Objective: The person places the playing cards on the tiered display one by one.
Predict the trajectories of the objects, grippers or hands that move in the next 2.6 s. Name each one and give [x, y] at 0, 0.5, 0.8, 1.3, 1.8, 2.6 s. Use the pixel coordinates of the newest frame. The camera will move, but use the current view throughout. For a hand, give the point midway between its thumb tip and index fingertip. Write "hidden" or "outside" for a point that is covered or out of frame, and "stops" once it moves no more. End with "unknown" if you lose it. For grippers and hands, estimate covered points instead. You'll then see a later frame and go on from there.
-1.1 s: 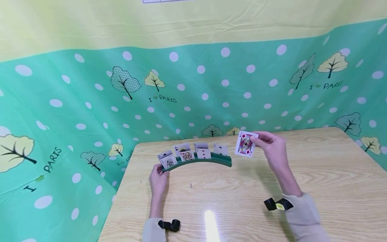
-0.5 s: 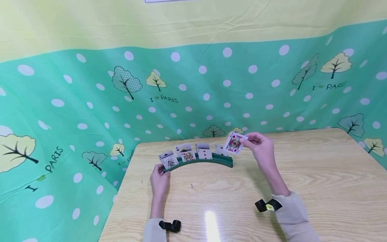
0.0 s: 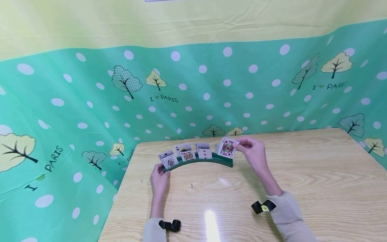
red diamond face playing card: [228, 148] [225, 153] [224, 154] [224, 156] stops
right hand: [233, 144] [229, 149] [228, 151] [228, 152] [226, 155] [226, 157]

